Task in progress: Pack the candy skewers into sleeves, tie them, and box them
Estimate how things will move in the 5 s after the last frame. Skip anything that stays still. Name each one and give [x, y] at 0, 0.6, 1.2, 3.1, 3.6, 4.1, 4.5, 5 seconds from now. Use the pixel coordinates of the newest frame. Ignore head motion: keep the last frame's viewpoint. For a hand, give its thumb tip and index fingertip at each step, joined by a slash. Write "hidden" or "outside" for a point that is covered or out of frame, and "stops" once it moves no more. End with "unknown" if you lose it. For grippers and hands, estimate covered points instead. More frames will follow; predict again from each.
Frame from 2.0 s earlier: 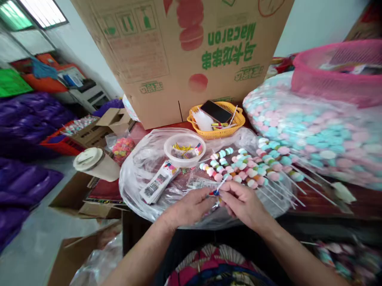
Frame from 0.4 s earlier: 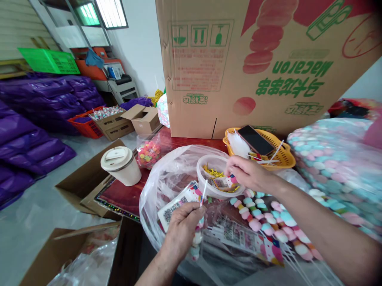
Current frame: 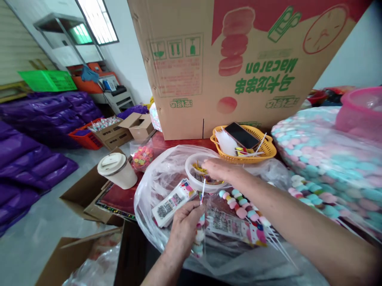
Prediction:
sleeved pastel candy skewer: [199, 234] [200, 230] [234, 262] hidden hidden hidden hidden hidden
clear printed candy sleeve: [235, 228] [235, 228] hidden hidden hidden [243, 227] [251, 234] [261, 247]
gold twist tie: hidden [214, 194] [238, 223] hidden hidden hidden hidden hidden
left hand: [207, 205]/[207, 214] [207, 202]/[208, 210] [238, 231]/[240, 238] unknown
right hand: [205, 175]/[206, 173] [217, 199]/[224, 208] [246, 229]/[229, 212] unknown

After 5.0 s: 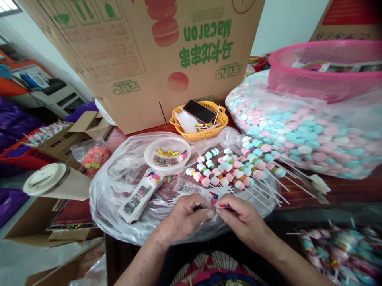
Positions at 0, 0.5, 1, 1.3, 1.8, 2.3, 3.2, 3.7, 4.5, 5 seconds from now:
candy skewer with blue ends: hidden hidden hidden [241, 188] [248, 195] [244, 201] [239, 211] [239, 205] [214, 209] [212, 205]
clear printed candy sleeve: [211, 207] [215, 207] [205, 201] [201, 197] [204, 198] [207, 202] [219, 213] [217, 207] [188, 212] [189, 205]
left hand: [213, 211]/[209, 219] [215, 211]/[208, 223] [198, 204]/[205, 202] [196, 201]/[202, 201] [203, 202]/[197, 213] [205, 204]/[194, 217] [238, 239]/[224, 223] [236, 237]/[237, 200] [193, 227]/[202, 200] [194, 226]/[201, 214]
right hand: [220, 208]/[218, 214] [222, 203]/[226, 212] [263, 186]/[258, 187] [280, 200]/[264, 193] [299, 198]/[274, 193] unknown

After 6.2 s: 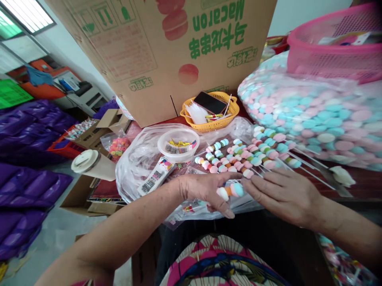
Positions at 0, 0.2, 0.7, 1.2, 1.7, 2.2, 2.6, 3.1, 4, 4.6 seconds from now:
candy skewer with blue ends: [223, 192] [228, 196] [214, 187] [216, 185] [213, 185] [211, 184] [211, 184] [215, 182] [209, 185] [205, 196]
clear printed candy sleeve: [205, 187] [204, 187] [202, 188] [210, 185] [211, 184] [211, 184] [211, 184] [215, 182] [209, 185] [205, 196]
left hand: [237, 227]/[248, 183] [238, 227]/[251, 182] [207, 210]/[210, 198] [214, 199]/[214, 186] [231, 207]/[241, 173] [217, 205]/[221, 192] [225, 200]/[224, 194] [229, 193]/[228, 190] [218, 191]/[218, 199] [211, 203]/[205, 209]
right hand: [256, 190]/[242, 187] [244, 195]/[233, 194] [249, 185]/[234, 185] [241, 186]/[238, 194] [237, 182]/[229, 187] [240, 181]/[220, 171] [237, 174]/[221, 164] [230, 163]/[240, 177] [213, 184]/[218, 193] [218, 197]/[215, 201]

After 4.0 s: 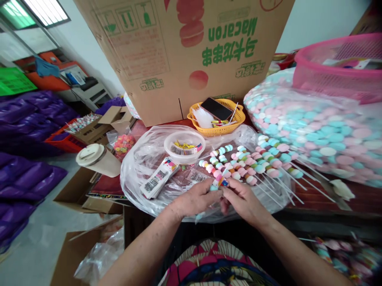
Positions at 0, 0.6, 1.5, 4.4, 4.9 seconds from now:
candy skewer with blue ends: [215, 188] [210, 199] [158, 186] outside hidden
clear printed candy sleeve: [215, 188] [210, 199] [158, 185] outside hidden
left hand: [224, 194]/[224, 201] [216, 206]/[210, 211] [159, 169]/[162, 175] unknown
right hand: [220, 187]/[223, 196] [223, 200]/[219, 204] [183, 151]/[184, 151] [380, 250]/[378, 247] unknown

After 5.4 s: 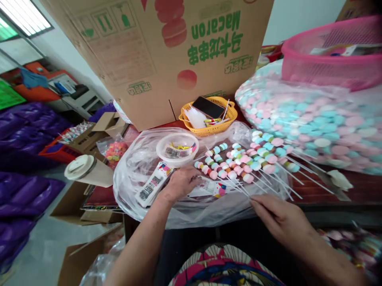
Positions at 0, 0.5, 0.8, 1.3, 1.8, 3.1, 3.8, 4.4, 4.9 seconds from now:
clear printed candy sleeve: [207, 188] [215, 187] [216, 187] [220, 183] [210, 174] [213, 180] [220, 190] [231, 203] [203, 188]
candy skewer with pink ends: hidden hidden hidden hidden hidden [268, 173] [250, 193] [236, 201] [223, 187]
left hand: [206, 182]/[205, 178] [213, 189]/[213, 193] [217, 191]/[211, 192] [225, 194]/[217, 200] [203, 181]/[209, 176] [205, 183]/[211, 188] [219, 190]/[212, 197] [248, 226]/[247, 194] [214, 205]/[220, 179]
right hand: [252, 203]/[246, 203] [232, 194]/[229, 183] [223, 186]/[230, 195] [224, 180]/[240, 195] [284, 163]/[280, 167] [307, 184]/[286, 174] [291, 196]/[272, 195] [256, 198]/[248, 204] [246, 189]/[244, 197]

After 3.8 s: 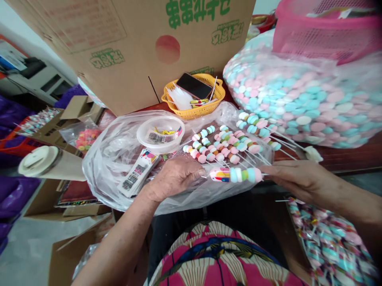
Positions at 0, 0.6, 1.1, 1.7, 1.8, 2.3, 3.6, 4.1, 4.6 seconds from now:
clear printed candy sleeve: [206, 174] [217, 185] [189, 173] [191, 184] [193, 185] [195, 175] hidden [197, 174] [201, 178]
candy skewer with pink ends: [235, 175] [222, 183] [209, 171] [209, 179] [205, 183] [206, 174] hidden [212, 177] [212, 178]
left hand: [204, 174]/[198, 182] [232, 206]/[233, 175] [200, 190]/[206, 163] [198, 209]/[190, 197] [202, 204]/[196, 194] [196, 184]/[198, 175] [217, 198]/[220, 182] [205, 183]/[201, 176] [209, 194]/[203, 180]
right hand: [273, 174]/[255, 174] [240, 178]/[233, 185] [231, 171]/[230, 179] [242, 171]/[230, 173] [235, 175]/[225, 179] [232, 170]/[230, 177] [229, 186]/[219, 190] [243, 181]/[234, 184] unknown

